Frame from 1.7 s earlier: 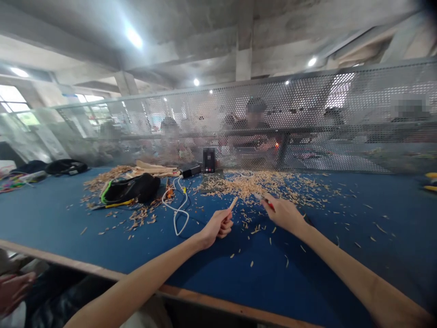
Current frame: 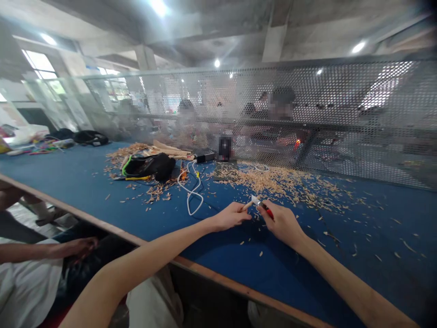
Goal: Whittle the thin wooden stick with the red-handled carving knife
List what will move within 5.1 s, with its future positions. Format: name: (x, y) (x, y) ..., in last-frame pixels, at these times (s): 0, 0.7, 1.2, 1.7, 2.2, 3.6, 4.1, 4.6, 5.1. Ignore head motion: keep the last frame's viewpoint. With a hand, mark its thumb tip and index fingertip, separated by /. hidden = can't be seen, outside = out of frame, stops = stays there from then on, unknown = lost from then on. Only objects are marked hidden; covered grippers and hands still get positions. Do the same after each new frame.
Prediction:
thin wooden stick: (246, 207) (247, 205) (247, 203) (250, 208) (248, 205) (239, 190) (257, 198) stops
red-handled carving knife: (267, 210) (325, 189) (274, 210) (277, 202) (263, 213) (304, 196) (268, 208) (271, 203) (264, 212)
left hand: (258, 217)/(243, 215) (257, 211)/(238, 215) (255, 204)/(247, 211) (260, 217)/(243, 217) (253, 223)/(242, 214) (249, 192)/(237, 199) (261, 200)/(248, 214) (255, 205)/(246, 217) (256, 206)/(248, 219)
right hand: (259, 207)/(260, 210) (310, 184)/(311, 190) (267, 206)/(265, 203) (272, 199)/(271, 199) (252, 209)/(252, 207) (293, 188)/(297, 195) (261, 204)/(258, 200) (266, 198)/(264, 199) (256, 209)/(254, 209)

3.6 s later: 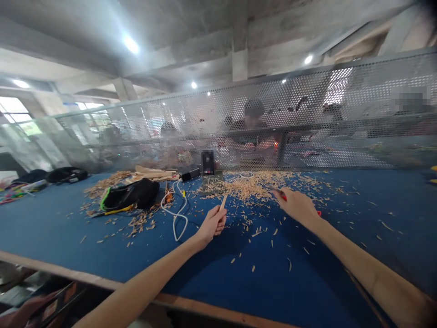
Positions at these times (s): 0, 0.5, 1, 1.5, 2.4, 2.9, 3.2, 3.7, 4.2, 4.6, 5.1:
thin wooden stick: (223, 205) (240, 210) (238, 214) (239, 212) (237, 219) (254, 215) (235, 221) (234, 219) (236, 220) stops
red-handled carving knife: (287, 198) (253, 218) (256, 212) (250, 223) (275, 210) (263, 213) (251, 232) (252, 231) (258, 226) (259, 224) (254, 220)
left hand: (231, 206)/(223, 214) (243, 212)/(234, 229) (239, 218)/(234, 232) (239, 219)/(235, 234) (237, 219)/(231, 231) (249, 213)/(247, 218) (236, 207)/(238, 219) (234, 205)/(235, 223) (240, 210)/(239, 226) (241, 213)/(241, 227) (247, 220)/(245, 224)
right hand: (276, 192)/(281, 198) (245, 215)/(243, 212) (250, 207)/(250, 208) (242, 222)/(241, 222) (260, 205)/(268, 206) (253, 210)/(248, 204) (242, 231)/(234, 220) (243, 229)/(239, 223) (248, 224)/(246, 221) (249, 221)/(247, 219) (247, 218)/(248, 222)

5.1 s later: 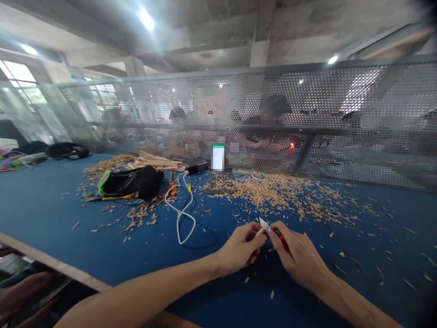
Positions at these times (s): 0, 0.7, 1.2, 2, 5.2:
thin wooden stick: (259, 233) (256, 230) (255, 233) (251, 222) hidden
red-handled carving knife: (279, 236) (272, 244) (282, 221) (267, 239) (266, 209)
left hand: (274, 238)/(266, 238) (278, 262)/(265, 251) (267, 244)/(252, 249) (257, 250)/(253, 236) (255, 226)/(243, 247)
right hand: (271, 232)/(270, 236) (263, 241)/(264, 245) (279, 217)/(281, 220) (258, 234)/(260, 240) (219, 167)/(224, 162)

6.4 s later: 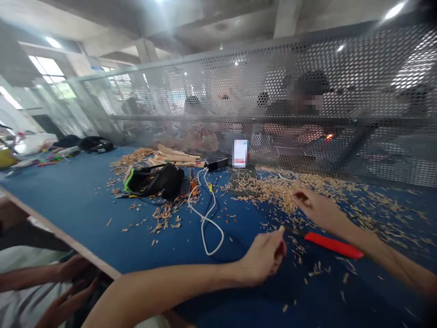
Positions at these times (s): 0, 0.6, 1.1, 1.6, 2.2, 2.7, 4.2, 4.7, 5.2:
thin wooden stick: (281, 233) (288, 241) (295, 247) (301, 245) (284, 240) (292, 246) (282, 239) (286, 239) (311, 252)
red-handled carving knife: (324, 241) (351, 253) (369, 280) (346, 285) (417, 245) (345, 285) (391, 247) (376, 251) (376, 260)
left hand: (282, 227)/(280, 251) (297, 257)/(286, 254) (315, 274)/(292, 257) (313, 271)/(305, 271) (296, 264)/(277, 256) (300, 265)/(291, 265) (289, 233)/(285, 243) (297, 240)/(290, 242) (309, 247)/(293, 241)
right hand: (288, 196)/(287, 196) (327, 242)/(323, 236) (324, 258)/(314, 250) (308, 262)/(309, 261) (364, 225)/(364, 230) (305, 257)/(307, 259) (354, 226)/(354, 233) (339, 230)/(345, 239) (335, 235)/(338, 241)

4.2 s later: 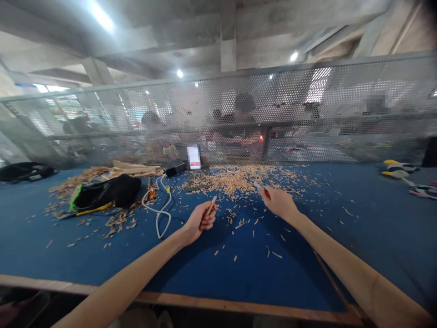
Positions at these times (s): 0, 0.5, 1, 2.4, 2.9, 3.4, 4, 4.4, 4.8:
thin wooden stick: (211, 207) (212, 205) (224, 207) (228, 205) (226, 203) (228, 203) (229, 203) (229, 205) (224, 205)
red-handled carving knife: (266, 193) (261, 198) (255, 200) (235, 215) (264, 192) (238, 215) (235, 216) (236, 214) (254, 197)
left hand: (214, 201)/(214, 209) (216, 203)/(217, 208) (218, 202)/(217, 206) (224, 213)/(218, 226) (221, 212)/(218, 225) (226, 211)/(224, 225) (227, 213)/(223, 226) (226, 212)/(220, 227) (222, 213)/(222, 223)
right hand: (261, 190)/(265, 196) (254, 196)/(260, 202) (248, 198)/(253, 203) (230, 214)/(233, 216) (256, 192)/(258, 198) (230, 214)/(235, 215) (231, 214)/(235, 216) (232, 213)/(235, 212) (249, 197)/(253, 201)

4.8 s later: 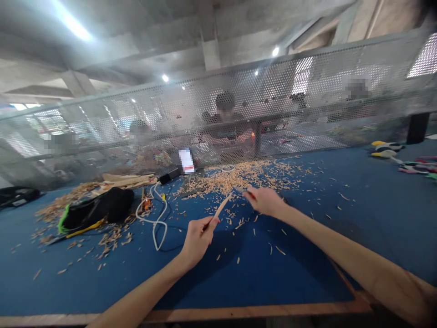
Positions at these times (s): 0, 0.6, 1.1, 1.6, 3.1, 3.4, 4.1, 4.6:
thin wooden stick: (221, 208) (225, 213) (233, 227) (227, 218) (225, 218) (228, 217) (226, 221) (227, 217)
red-handled carving knife: (251, 195) (247, 201) (244, 208) (246, 204) (239, 225) (242, 222) (266, 188) (239, 226)
left hand: (220, 216)/(221, 227) (224, 222)/(224, 230) (233, 228)/(234, 239) (233, 227)/(234, 231) (232, 231)/(231, 237) (233, 233)/(229, 239) (233, 237)/(227, 239) (232, 236)/(228, 244)
right hand: (246, 196)/(251, 199) (233, 200)/(235, 199) (230, 209)/(230, 202) (234, 203)/(233, 194) (229, 227)/(232, 228) (231, 227)/(233, 225) (257, 187)/(258, 191) (230, 229)/(231, 229)

